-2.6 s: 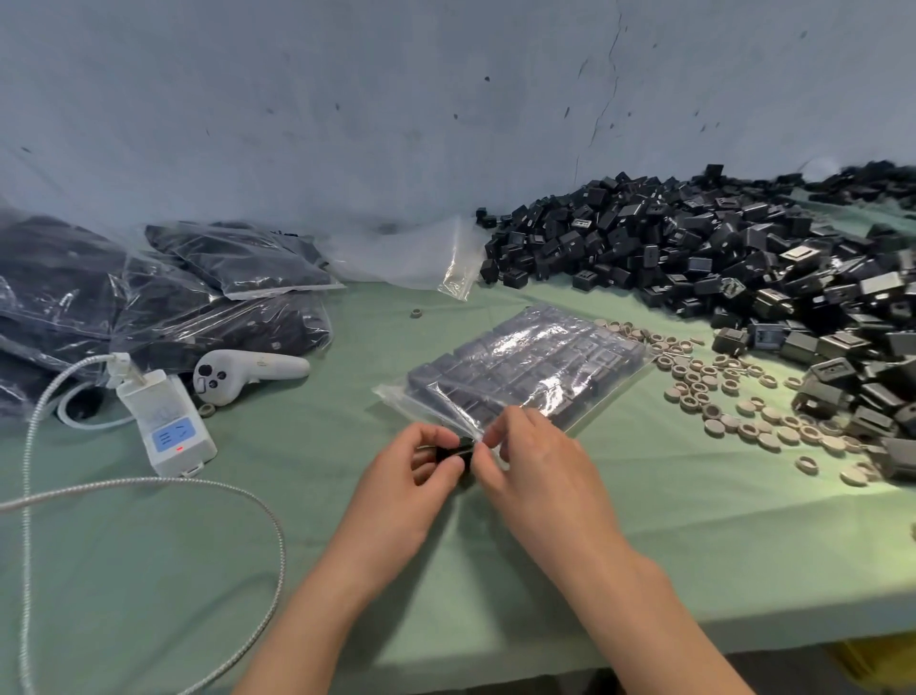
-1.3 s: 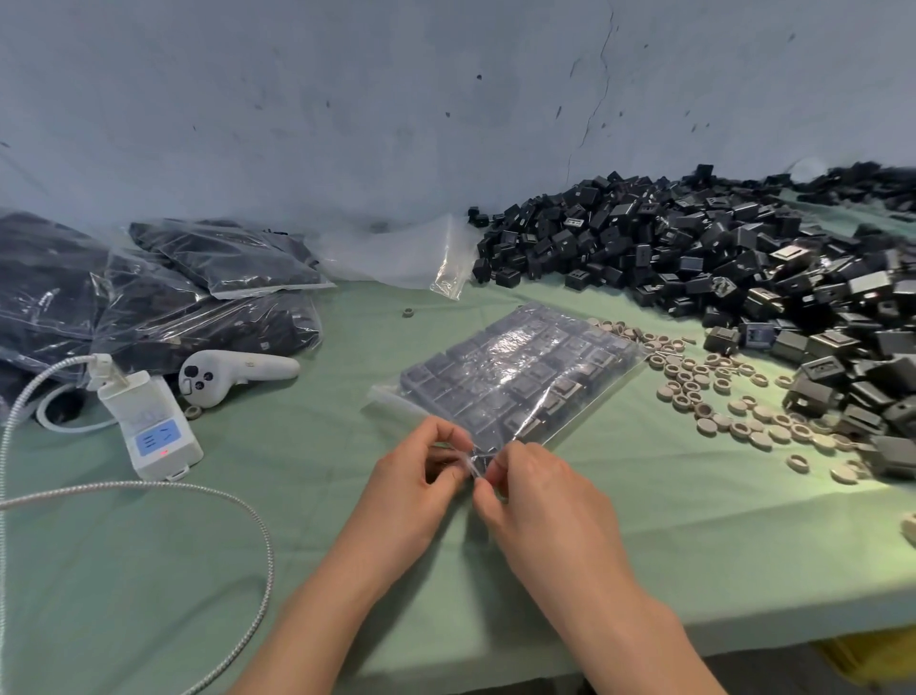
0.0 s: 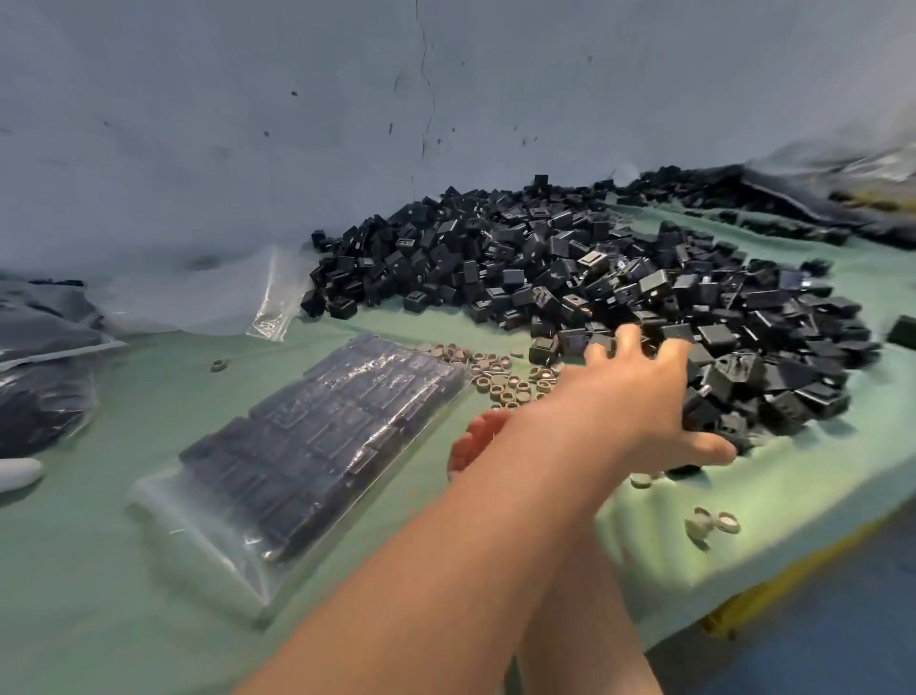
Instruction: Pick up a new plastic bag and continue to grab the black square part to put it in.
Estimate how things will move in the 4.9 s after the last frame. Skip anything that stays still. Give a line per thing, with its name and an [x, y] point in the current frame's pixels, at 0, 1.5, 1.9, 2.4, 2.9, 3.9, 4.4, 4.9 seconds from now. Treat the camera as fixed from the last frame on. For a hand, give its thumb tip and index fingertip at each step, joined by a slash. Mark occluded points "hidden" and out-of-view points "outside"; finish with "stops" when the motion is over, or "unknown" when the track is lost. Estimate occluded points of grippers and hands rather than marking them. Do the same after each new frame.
handful of black square parts: hidden [398, 302] [242, 415] [240, 427] [307, 415] hidden hidden [409, 409]
left hand: [733, 445]/[679, 348] [398, 262]/[414, 268] [224, 368]/[248, 374] [233, 379]/[251, 380] [321, 394]/[328, 361] [618, 379]/[606, 355] unknown

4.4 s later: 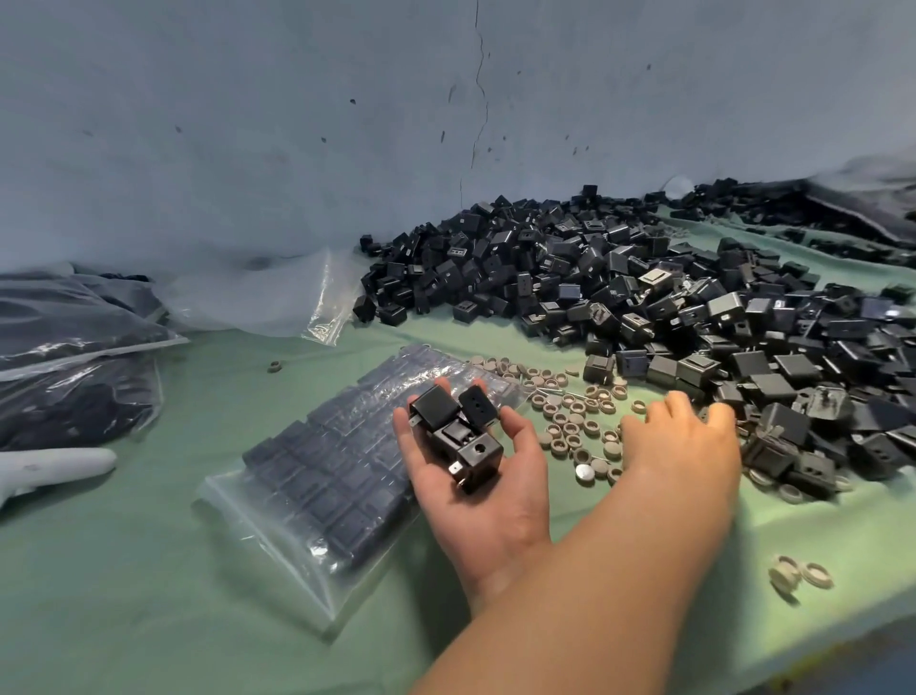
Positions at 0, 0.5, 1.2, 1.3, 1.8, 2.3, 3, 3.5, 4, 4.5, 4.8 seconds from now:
clear zip bag of black parts: [351, 461] [351, 461] [351, 461] [351, 461] [351, 461] [349, 462] [327, 461] [321, 448] [324, 439] [308, 459] [308, 459]
handful of black square parts: hidden [469, 428] [488, 464] [487, 474] [473, 488] [472, 477] [478, 431] [464, 401] [450, 395] [411, 411] [381, 444]
black square part: hidden [366, 314] [204, 554] [218, 560] [246, 571] [242, 521] hidden hidden hidden hidden hidden

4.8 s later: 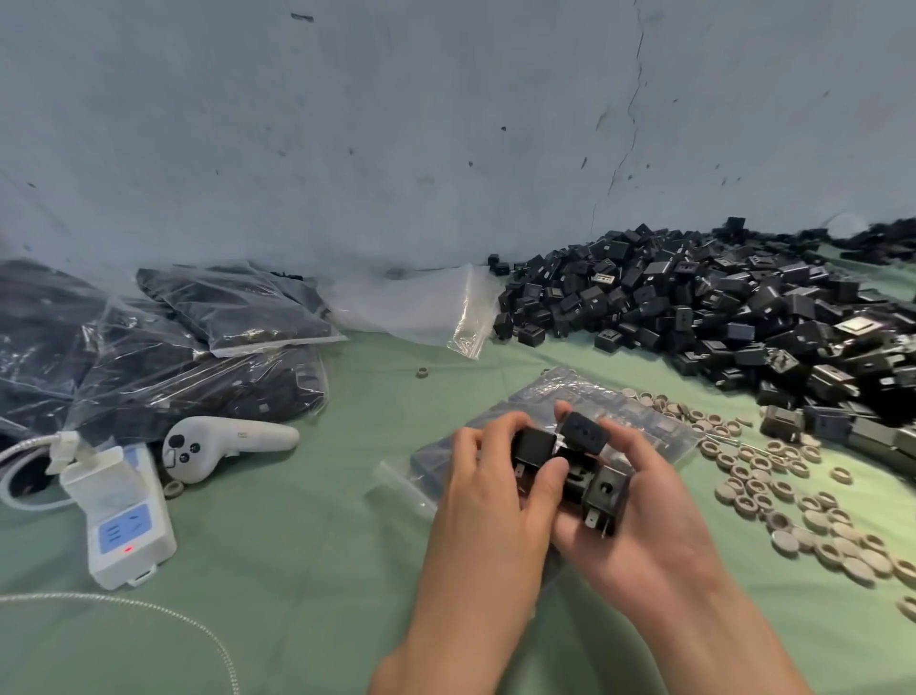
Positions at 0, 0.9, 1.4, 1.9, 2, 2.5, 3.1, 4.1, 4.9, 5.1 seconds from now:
clear zip bag of black parts: [537, 423] [537, 423] [526, 471] [525, 470] [524, 466] [526, 462] [529, 483] stops
handful of black square parts: [584, 473] [647, 481] [650, 474] [649, 446] [645, 443] [644, 431] [609, 474] [627, 504] [618, 468] [623, 467]
black square part: [534, 450] [431, 522] [453, 515] hidden hidden hidden hidden hidden hidden hidden
left hand: [565, 456]/[544, 408] [438, 552]/[438, 506] [489, 491]/[469, 443] [432, 457]/[456, 470] [449, 436]/[476, 449] [494, 441]/[500, 442] [436, 453]/[433, 426] [425, 546]/[418, 511] [436, 492]/[451, 494] [456, 479]/[462, 474]
right hand: [585, 415]/[545, 402] [651, 429]/[612, 410] [658, 425]/[615, 407] [655, 401]/[618, 384] [650, 397]/[613, 382] [650, 388]/[613, 371] [612, 398]/[566, 413] [602, 459]/[585, 414] [605, 447]/[581, 407] [608, 446]/[581, 409]

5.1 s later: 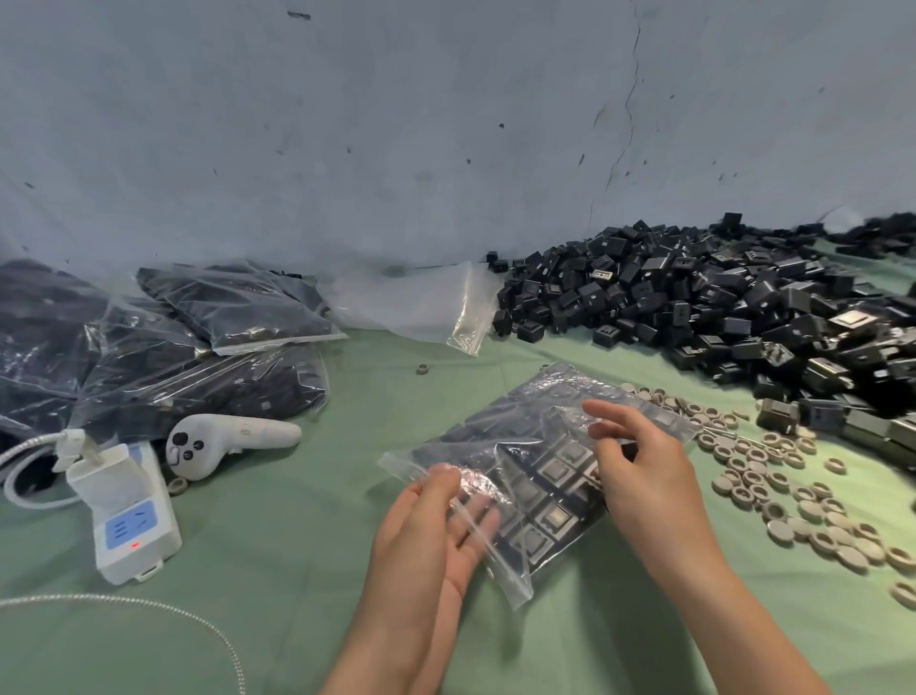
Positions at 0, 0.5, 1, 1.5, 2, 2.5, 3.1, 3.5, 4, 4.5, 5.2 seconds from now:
clear zip bag of black parts: [530, 467] [541, 457] [556, 480] [556, 480] [556, 480] [523, 457] stops
handful of black square parts: [623, 459] [639, 470] [643, 489] [552, 537] hidden hidden hidden hidden hidden hidden hidden
black square part: hidden hidden hidden hidden [448, 466] [406, 501] [416, 482] [431, 501] hidden hidden hidden
left hand: [459, 472]/[464, 467] [464, 444]/[482, 447] [371, 465]/[379, 458] [518, 477]/[531, 502] [438, 476]/[474, 485] [410, 507]/[427, 516] [441, 494]/[436, 454] [475, 481]/[448, 439] [425, 470]/[433, 460] [456, 463]/[467, 444] [471, 448]/[489, 438]
right hand: [607, 439]/[581, 402] [625, 430]/[598, 399] [618, 451]/[597, 398] [521, 463]/[499, 461] [555, 417]/[525, 417] [586, 424]/[572, 426] [563, 434]/[540, 421] [540, 441]/[550, 447] [542, 437]/[533, 420] [520, 442]/[532, 433] [524, 443]/[510, 426]

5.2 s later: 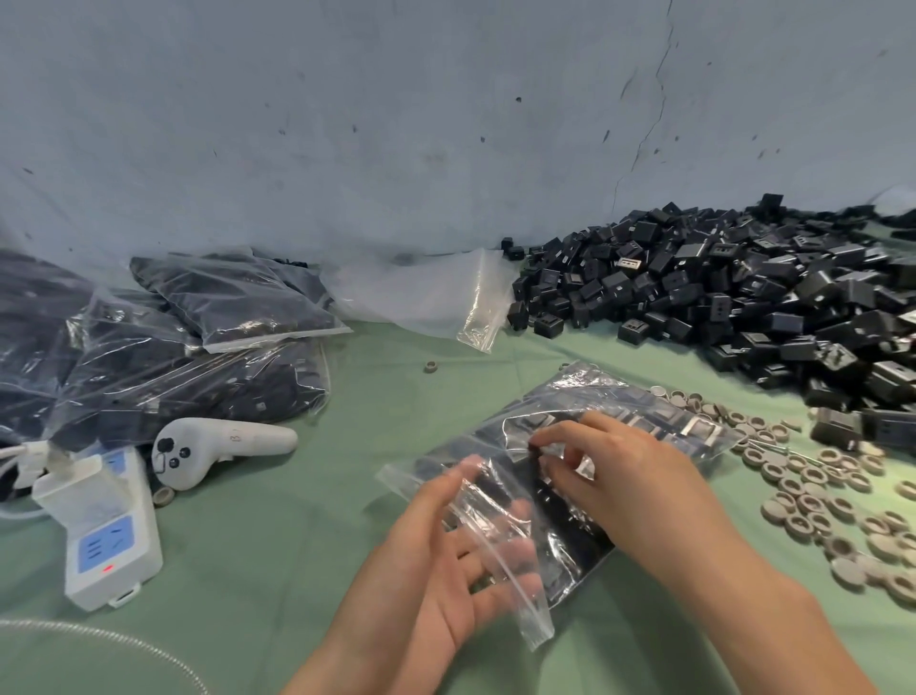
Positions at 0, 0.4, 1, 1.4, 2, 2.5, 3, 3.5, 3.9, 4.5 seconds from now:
clear zip bag of black parts: [540, 484] [540, 485] [541, 487] [544, 487] [557, 483] [557, 483] [561, 485] [560, 477] [559, 473] [546, 473]
black square part: hidden hidden hidden hidden [567, 531] [379, 559] [431, 535] hidden hidden hidden
left hand: [480, 478]/[501, 457] [465, 503]/[487, 493] [455, 473]/[445, 459] [457, 468]/[470, 454] [593, 549]/[567, 516] [386, 582]/[371, 545] [457, 527]/[445, 526] [446, 507]/[450, 490] [454, 475]/[476, 466] [348, 490]/[349, 470]
right hand: [542, 461]/[526, 439] [544, 459]/[526, 437] [546, 455]/[525, 437] [532, 458]/[514, 444] [576, 410]/[522, 417] [482, 566]/[492, 501] [463, 554]/[484, 561] [455, 555]/[476, 567] [483, 526]/[481, 547] [676, 404]/[654, 381]

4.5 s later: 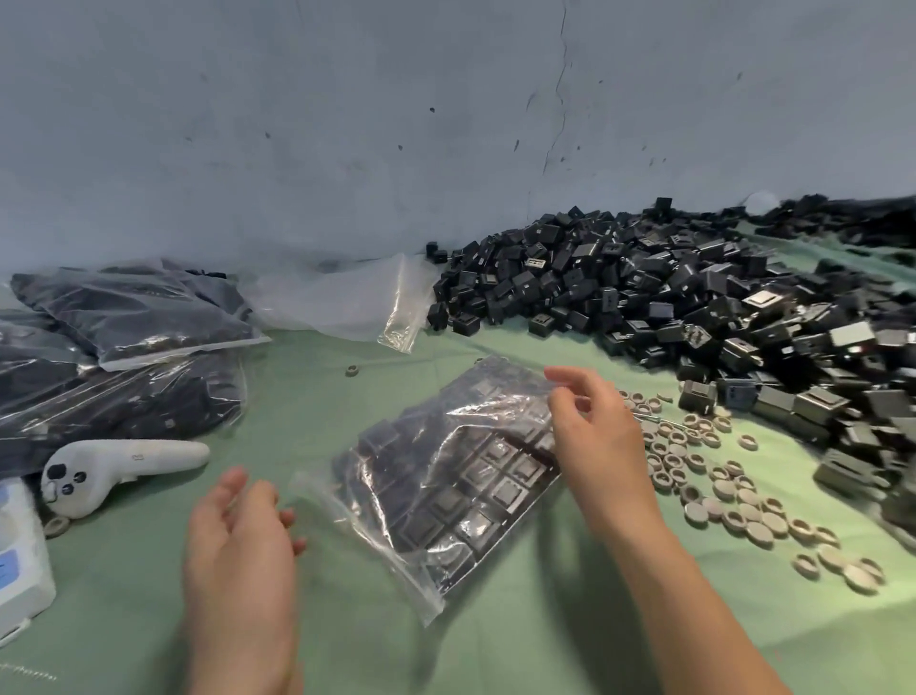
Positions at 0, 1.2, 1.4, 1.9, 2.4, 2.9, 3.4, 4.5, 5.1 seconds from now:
handful of black square parts: hidden [707, 361] [706, 354] [691, 341] [653, 465] [614, 507] [624, 511] [607, 482] [573, 481]
black square part: hidden hidden hidden hidden [601, 357] [273, 567] [364, 527] hidden hidden
left hand: [258, 488]/[259, 470] [696, 374]/[692, 340] [716, 361]/[702, 344] [707, 315]/[719, 328] [636, 354]/[625, 395] [302, 568]/[283, 538] [387, 535]/[356, 508] [303, 480]/[298, 452] [409, 500]/[391, 479]
right hand: [558, 384]/[541, 365] [768, 402]/[768, 395] [767, 404]/[766, 394] [726, 369]/[702, 352] [656, 421]/[639, 398] [629, 478]/[608, 453] [633, 477]/[617, 460] [610, 436]/[592, 419] [581, 431]/[561, 422]

